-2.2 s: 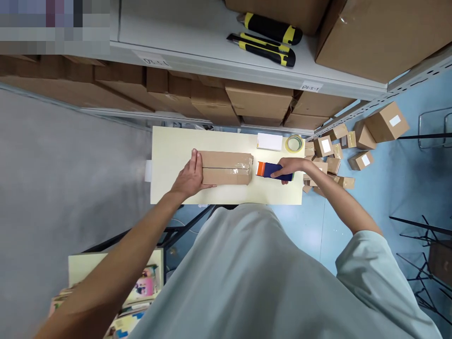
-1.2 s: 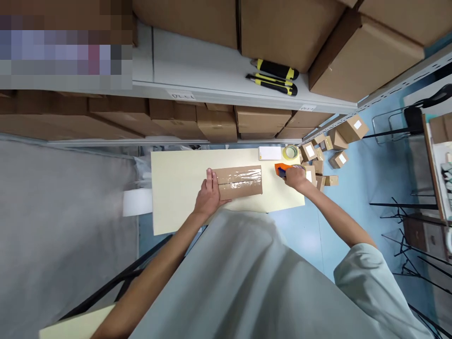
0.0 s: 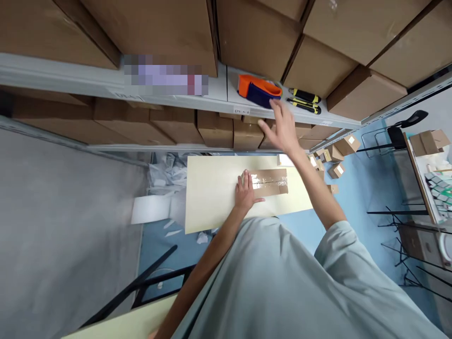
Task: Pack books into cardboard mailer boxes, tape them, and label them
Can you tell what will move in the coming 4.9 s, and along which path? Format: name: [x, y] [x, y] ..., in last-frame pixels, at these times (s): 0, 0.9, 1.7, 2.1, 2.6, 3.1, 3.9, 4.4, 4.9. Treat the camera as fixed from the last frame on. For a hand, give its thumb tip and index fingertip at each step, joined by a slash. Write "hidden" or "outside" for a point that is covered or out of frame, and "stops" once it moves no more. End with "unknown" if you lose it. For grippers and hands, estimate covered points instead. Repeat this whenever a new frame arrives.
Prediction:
left hand: [265, 197]/[250, 174] [252, 181]/[243, 179] [248, 178]/[246, 179] [245, 175]/[247, 180] [251, 177]/[247, 177] [251, 178]/[247, 179] [250, 176]/[246, 185] stops
right hand: [258, 127]/[265, 106] [287, 179]/[285, 172] [268, 187]/[268, 173] [276, 177]/[284, 169] [283, 171]/[279, 176] [291, 178]/[288, 178] [297, 173]/[297, 170] [297, 168]/[295, 166] [298, 175]/[299, 169]

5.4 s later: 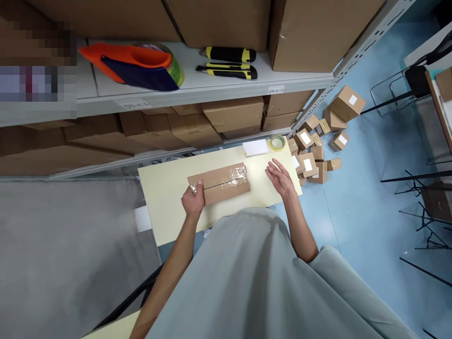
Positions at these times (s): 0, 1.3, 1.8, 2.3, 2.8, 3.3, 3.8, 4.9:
brown cardboard mailer box: [219, 185] [220, 182] [219, 183] [221, 183] [209, 186] [209, 186] [209, 186] [218, 185]
left hand: [200, 182]/[199, 193] [209, 181]/[202, 182] [203, 183]/[199, 185] [205, 183]/[192, 178] [213, 205]/[213, 200] [204, 207]/[205, 200] [206, 202]/[208, 195] [195, 199]/[170, 188]
right hand: [269, 169]/[273, 161] [323, 172]/[324, 169] [312, 173]/[315, 167] [285, 174]/[285, 168] [230, 188]/[218, 190] [213, 194]/[205, 193] [208, 200]/[203, 193] [237, 180]/[249, 165]

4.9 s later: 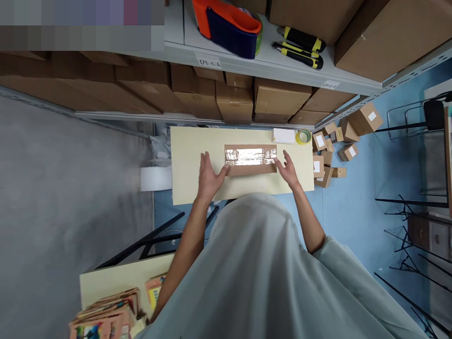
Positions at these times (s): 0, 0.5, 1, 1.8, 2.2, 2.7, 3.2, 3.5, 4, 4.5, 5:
brown cardboard mailer box: [251, 159] [248, 159] [250, 159] [252, 163] [255, 171] [255, 174] [255, 169] [255, 169] [255, 169] [253, 170] [257, 173]
left hand: [229, 166]/[208, 150] [237, 157]/[231, 153] [230, 163]/[229, 154] [231, 154]/[225, 149] [227, 164]/[224, 159] [228, 171]/[229, 170] [230, 183]/[231, 178] [230, 182]/[231, 176] [231, 183]/[231, 177] [232, 182]/[226, 164] [236, 186]/[233, 167]
right hand: [274, 157]/[281, 148] [255, 156]/[269, 144] unknown

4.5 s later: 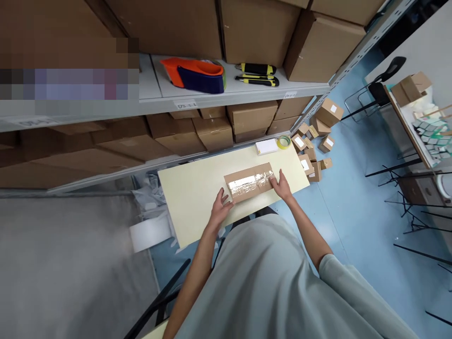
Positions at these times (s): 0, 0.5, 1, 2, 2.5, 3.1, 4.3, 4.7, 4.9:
brown cardboard mailer box: [250, 183] [256, 184] [269, 172] [266, 174] stops
white shipping label: hidden hidden hidden hidden [266, 144] [267, 141] [279, 139] [286, 141] [293, 144]
left hand: [235, 200]/[223, 186] [240, 202]/[231, 186] [259, 190]/[250, 184] [261, 156]/[254, 147] [262, 152]/[265, 152] [262, 147]/[262, 147] [269, 149]/[271, 140] stops
right hand: [270, 177]/[279, 168] [275, 186]/[276, 179] [292, 183]/[288, 180] [277, 146]/[273, 143] [275, 147]/[272, 149] [273, 137]/[274, 134] [287, 131]/[287, 136] [295, 138]/[294, 142] [301, 140]/[300, 146]

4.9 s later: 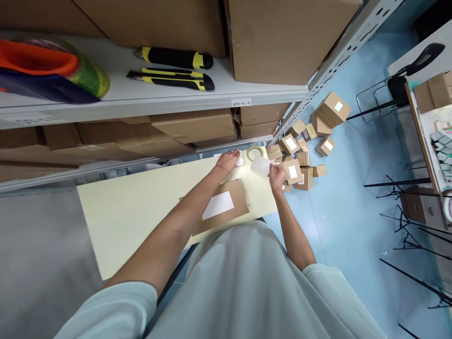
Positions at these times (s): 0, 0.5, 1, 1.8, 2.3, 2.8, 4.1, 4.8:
white shipping label: [261, 167] [227, 190] [180, 226] [165, 231] [145, 265] [145, 270] [186, 258] [163, 264]
left hand: [236, 166]/[241, 154] [213, 195]/[227, 194] [169, 240]/[186, 234] [142, 270]/[145, 270] [147, 278]/[150, 279] [150, 288]/[156, 288] unknown
right hand: [272, 162]/[271, 169] [238, 207]/[232, 206] [186, 235]/[202, 224] [169, 240]/[189, 235] [151, 273]/[155, 272] [150, 289]/[159, 282] [187, 270]/[199, 263] [190, 277]/[190, 272]

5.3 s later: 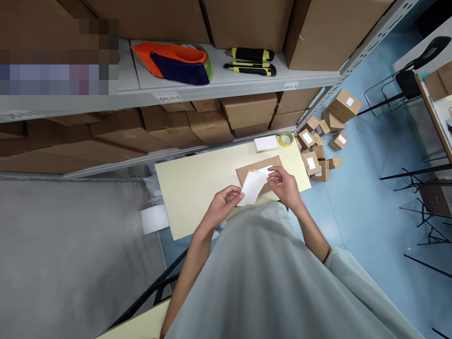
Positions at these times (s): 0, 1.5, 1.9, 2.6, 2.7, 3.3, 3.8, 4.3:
white shipping label: [252, 187] [264, 180] [265, 183] [263, 184] [260, 184] [263, 185] [254, 203] [267, 188]
left hand: [246, 194]/[241, 195] [255, 195]/[252, 197] [256, 197]/[252, 199] [250, 198]/[238, 180] [249, 199]/[237, 181] [251, 195]/[246, 191] [242, 189]/[239, 186] [258, 201]/[254, 197]
right hand: [268, 180]/[267, 173] [279, 165]/[279, 168] [281, 168]/[280, 171] [278, 170]/[278, 174] [276, 171]/[277, 175] [280, 172]/[280, 177] [270, 216]/[269, 219] [281, 173]/[281, 176]

